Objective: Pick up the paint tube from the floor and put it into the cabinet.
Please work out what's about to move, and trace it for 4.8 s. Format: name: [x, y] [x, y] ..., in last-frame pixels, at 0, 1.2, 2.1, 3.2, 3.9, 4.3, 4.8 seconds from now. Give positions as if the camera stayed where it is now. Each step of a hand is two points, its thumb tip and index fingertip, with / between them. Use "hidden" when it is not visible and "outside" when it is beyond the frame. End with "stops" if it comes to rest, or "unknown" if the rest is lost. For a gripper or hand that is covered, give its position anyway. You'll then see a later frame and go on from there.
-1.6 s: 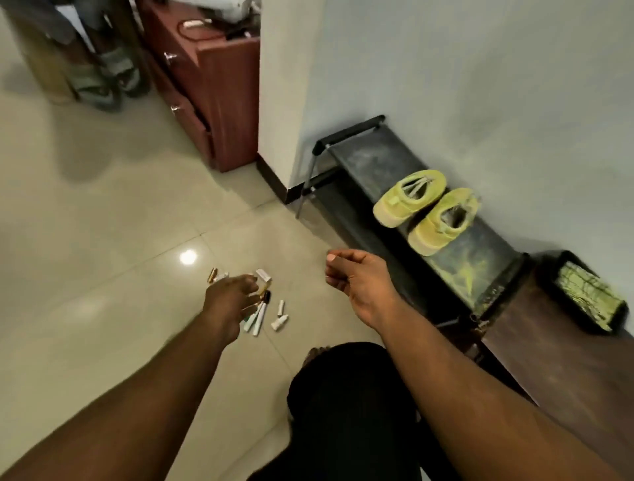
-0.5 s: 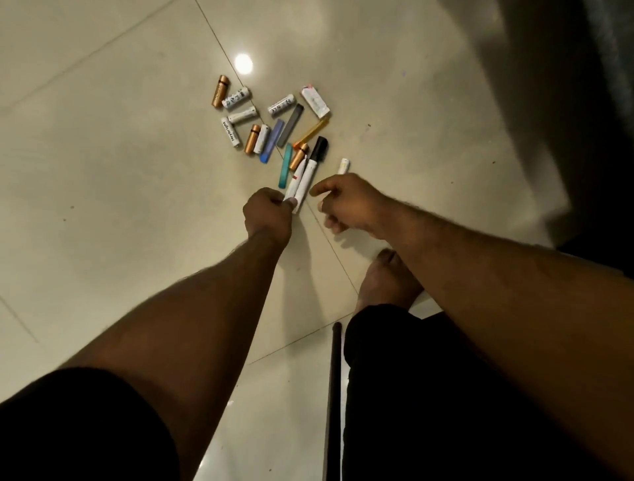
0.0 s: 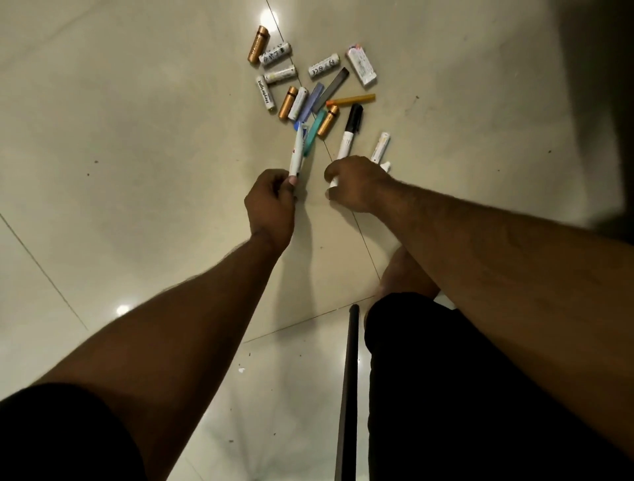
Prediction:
white pen: [297, 153] hidden outside outside hidden hidden hidden
white marker with black cap: [348, 139] outside outside outside hidden hidden hidden

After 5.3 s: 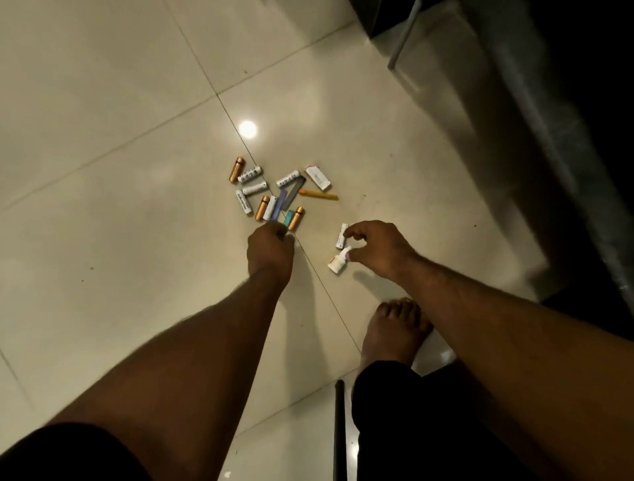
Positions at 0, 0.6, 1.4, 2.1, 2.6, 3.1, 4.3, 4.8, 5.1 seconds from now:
copper battery: [296, 219] [307, 215] outside outside outside outside hidden hidden hidden
white battery: [342, 236] [344, 233] outside outside outside outside hidden hidden hidden
left hand: [289, 233]/[286, 226] [309, 220]/[307, 222] unknown
right hand: [347, 258]/[345, 237] [332, 244]/[336, 232] unknown

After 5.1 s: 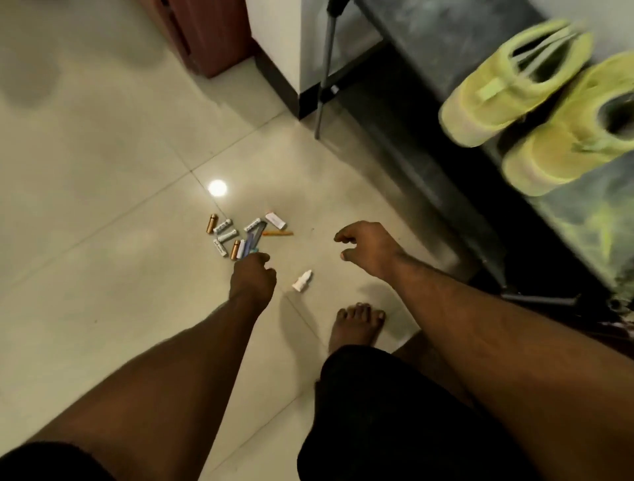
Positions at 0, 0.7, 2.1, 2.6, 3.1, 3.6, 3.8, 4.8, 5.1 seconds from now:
white battery: [220, 248] hidden [244, 277] [249, 278] [285, 256] outside outside outside [633, 427]
white battery: [242, 248] [242, 248] hidden hidden [316, 223] outside outside outside outside
left hand: [271, 269]/[265, 256] [245, 256]/[233, 233] [248, 281]/[246, 280] [252, 279]/[248, 278] [286, 255]/[285, 257] outside outside [604, 428]/[583, 412] [604, 415]/[572, 394]
right hand: [342, 258]/[335, 240] [261, 271]/[252, 245] [276, 273]/[275, 266] [284, 273]/[282, 267] [326, 230]/[319, 223] outside outside [594, 447]/[613, 454] [603, 429]/[615, 427]

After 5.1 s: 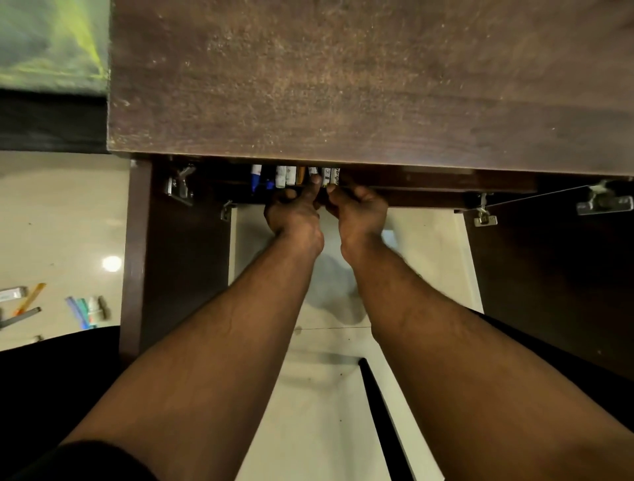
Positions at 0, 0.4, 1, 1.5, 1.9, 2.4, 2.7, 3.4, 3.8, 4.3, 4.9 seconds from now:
purple slim tube: [76, 312] [76, 312] [76, 312] [76, 312] [76, 312] [76, 312] [69, 310] [52, 309] [5, 257] hidden [338, 226]
teal slim tube: [84, 309] [84, 309] [84, 309] [84, 309] [84, 309] [84, 309] [89, 318] [70, 272] [27, 235] outside [383, 242]
left hand: [318, 180]/[303, 184] [306, 196]/[301, 198] [259, 272]/[270, 236] outside outside [64, 331]/[70, 328] [66, 323]/[73, 325] [61, 319]/[62, 319] [45, 272]/[35, 270] unknown
right hand: [329, 190]/[331, 180] [333, 188]/[325, 183] [298, 285]/[299, 235] outside outside [83, 315]/[78, 305] [76, 309]/[83, 294] [79, 272]/[68, 252] [27, 233]/[30, 223] outside [365, 275]/[373, 252]

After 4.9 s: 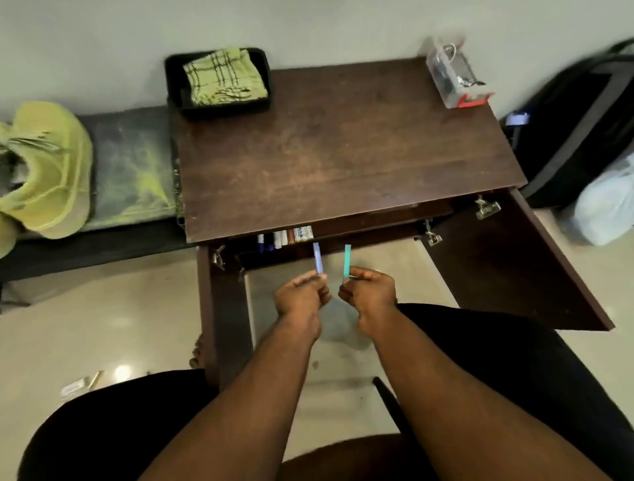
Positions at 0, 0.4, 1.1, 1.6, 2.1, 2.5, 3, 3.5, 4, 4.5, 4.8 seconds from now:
purple slim tube: [318, 258] [327, 234] [319, 230] stops
teal slim tube: [347, 261] [335, 234] [324, 228] stops
gray slim tube: [83, 405] [83, 405] [83, 405] [83, 405] [83, 405] [83, 405] [83, 405] [90, 401] [95, 398] [47, 312] [66, 257]
orange slim tube: [94, 381] [94, 381] [94, 381] [94, 381] [94, 381] [94, 381] [94, 381] [94, 381] [112, 364] [75, 293] [234, 287]
left hand: [327, 279]/[323, 274] [329, 251]/[328, 246] [323, 238]/[315, 238] [312, 251]/[307, 257] [271, 291]/[270, 281] outside [51, 462]/[55, 451] [76, 419]/[80, 403] [82, 413]/[84, 411] [56, 322]/[56, 314] [89, 286]/[92, 287]
right hand: [344, 287]/[346, 271] [338, 250]/[338, 244] [326, 239]/[325, 233] [334, 259]/[332, 246] [291, 300]/[277, 285] outside [59, 374]/[49, 373] [113, 381]/[103, 386] [117, 357]/[120, 360] [77, 293]/[61, 289] [240, 280]/[226, 271]

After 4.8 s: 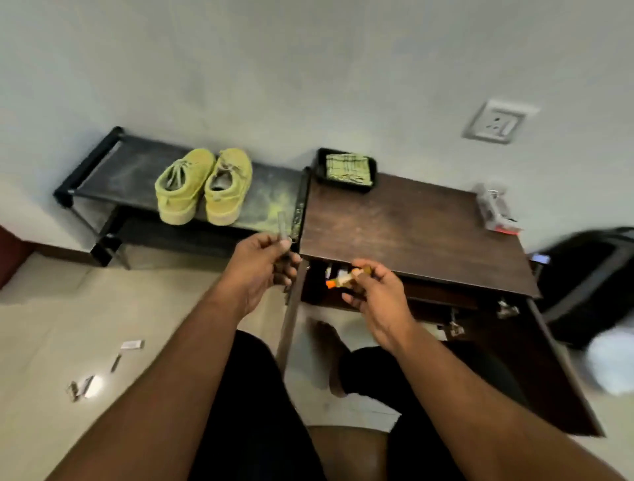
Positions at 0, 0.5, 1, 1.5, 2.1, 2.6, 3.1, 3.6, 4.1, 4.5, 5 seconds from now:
gray slim tube: [283, 228] [379, 303] [383, 294] hidden hidden hidden hidden hidden hidden hidden hidden
orange slim tube: [347, 278] [405, 316] [396, 297] [387, 294] [385, 292] [384, 290] [389, 281] hidden hidden hidden hidden
copper battery: [149, 394] [149, 394] [149, 394] [149, 394] [149, 394] [149, 394] [149, 394] [149, 394] [149, 394] [149, 394] [160, 376]
left hand: [289, 245]/[291, 246] [382, 322]/[381, 316] [377, 307]/[379, 305] [373, 297]/[377, 292] [373, 295]/[376, 292] [373, 298]/[376, 293] [369, 293]/[372, 288] [106, 253]/[116, 237] [106, 410]/[109, 400] [118, 399]/[117, 398] [132, 390]/[129, 396]
right hand: [353, 274]/[351, 265] [405, 312]/[408, 307] [392, 300]/[399, 297] [386, 292]/[391, 286] [392, 299]/[390, 290] [387, 297]/[385, 286] [388, 306]/[378, 294] [181, 262]/[173, 247] [148, 337]/[138, 335] [154, 382]/[141, 387] [168, 367]/[166, 371]

